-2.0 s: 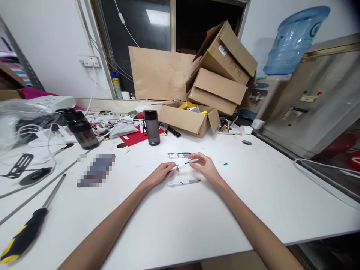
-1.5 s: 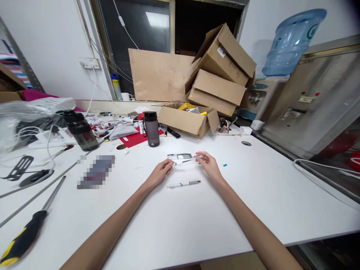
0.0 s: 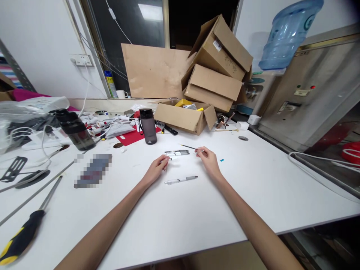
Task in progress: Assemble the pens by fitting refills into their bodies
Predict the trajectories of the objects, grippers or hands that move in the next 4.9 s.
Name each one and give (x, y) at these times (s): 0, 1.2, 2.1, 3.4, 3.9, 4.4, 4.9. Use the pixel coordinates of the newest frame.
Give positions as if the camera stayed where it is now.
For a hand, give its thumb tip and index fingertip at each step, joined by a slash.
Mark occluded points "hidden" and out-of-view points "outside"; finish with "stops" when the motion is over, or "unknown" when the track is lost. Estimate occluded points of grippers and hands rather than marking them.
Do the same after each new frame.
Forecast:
thin black pen refill: (190, 147) (187, 150) (191, 149) (194, 152) (189, 155) (184, 162) (183, 155)
gray pen grip tip: (199, 153) (197, 155) (201, 153) (204, 158) (200, 160) (192, 163) (198, 152)
right hand: (198, 150)/(196, 151) (197, 149)/(195, 154) (199, 150)/(198, 149) (202, 147)/(201, 158) (197, 150)/(197, 161) (190, 158)/(186, 161) (197, 151)/(196, 151)

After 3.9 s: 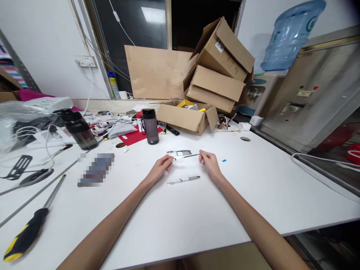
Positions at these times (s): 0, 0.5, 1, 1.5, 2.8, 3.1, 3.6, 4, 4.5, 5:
thin black pen refill: (192, 155) (187, 162) (186, 155) (186, 156) hidden hidden hidden hidden hidden hidden
gray pen grip tip: (202, 160) (194, 163) (201, 152) (198, 153) (190, 158) (190, 159) (189, 160) stops
right hand: (200, 150)/(200, 162) (192, 158)/(189, 161) (200, 151)/(198, 151) (198, 152)/(197, 152) (190, 159)/(189, 157) (190, 160)/(189, 159) (191, 160)/(188, 155) (191, 159)/(187, 157) (190, 161)/(186, 159) (191, 159)/(186, 161)

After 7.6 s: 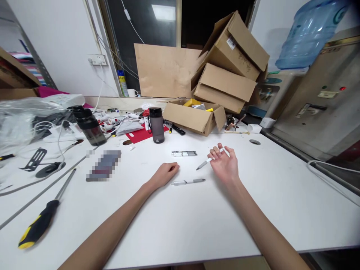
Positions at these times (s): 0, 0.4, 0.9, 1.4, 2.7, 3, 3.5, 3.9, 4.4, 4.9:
white pen body: (213, 157) (212, 157) (213, 158) (214, 157) (188, 159) (186, 168) (187, 158) (187, 171) (187, 178) (188, 180)
gray pen grip tip: (201, 165) (201, 165) (202, 166) (203, 165) hidden hidden (197, 158) (197, 170) (197, 177) (198, 179)
left hand: (180, 166)/(173, 173) (180, 167)/(173, 174) (180, 167)/(174, 174) (180, 167)/(173, 174) (183, 162)/(186, 161) (189, 168)/(189, 168) (177, 156)/(176, 161) (178, 171)/(176, 175) (178, 180)/(173, 181) (176, 188)/(177, 180)
right hand: (223, 146)/(224, 149) (223, 146)/(224, 149) (223, 146)/(223, 148) (224, 146)/(224, 147) (195, 160)/(192, 160) (189, 168)/(189, 169) (202, 156)/(200, 163) (200, 169)/(199, 173) (199, 177)/(198, 179) (200, 184)/(197, 180)

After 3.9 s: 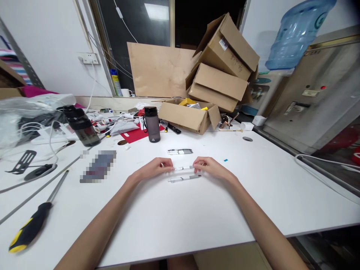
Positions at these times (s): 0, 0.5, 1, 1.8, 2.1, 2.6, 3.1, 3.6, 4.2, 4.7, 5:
white pen body: (183, 168) (183, 175) stops
gray pen grip tip: (193, 167) (193, 174) stops
left hand: (174, 168)/(172, 172) (175, 177)/(169, 179) (173, 185)/(173, 178) (172, 185)/(173, 177) (175, 170)/(174, 172) (166, 159)/(168, 157) (166, 158)/(167, 154) (167, 157)/(169, 152) (176, 157)/(176, 154) (178, 156)/(180, 160) (177, 155)/(179, 165)
right hand: (195, 166)/(194, 169) (194, 173)/(194, 175) (195, 180)/(193, 176) (196, 181)/(193, 177) (194, 168)/(194, 174) (200, 158)/(195, 155) (198, 157)/(194, 153) (197, 155)/(194, 150) (192, 157)/(189, 157) (194, 156)/(191, 162) (195, 156)/(189, 161)

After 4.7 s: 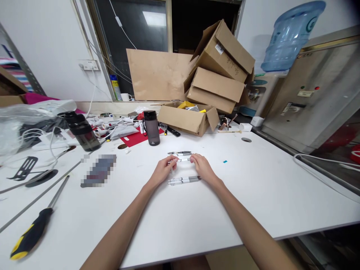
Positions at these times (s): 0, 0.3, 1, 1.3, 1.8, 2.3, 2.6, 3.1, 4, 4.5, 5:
thin black pen refill: hidden hidden hidden hidden hidden hidden (188, 155) (189, 154) (189, 156) (189, 156) (192, 149)
gray pen grip tip: (191, 158) (192, 158) (190, 159) (190, 159) (191, 158) (193, 157) (194, 154) (198, 150) (196, 158) (196, 159) (201, 154)
left hand: (178, 159)/(180, 163) (176, 158)/(179, 168) (176, 158)/(173, 168) (176, 158)/(172, 168) (177, 158)/(173, 168) (177, 157)/(179, 167) (175, 156)/(178, 166) (174, 156)/(177, 165) (174, 156)/(176, 166) stops
right hand: (193, 158)/(191, 164) (194, 158)/(189, 163) (189, 160)/(187, 160) (188, 159)/(186, 161) (189, 159)/(186, 157) (190, 157)/(189, 154) (190, 157)/(191, 151) (196, 150)/(196, 147) (196, 150)/(194, 159) (194, 152)/(194, 161) (200, 147)/(200, 154)

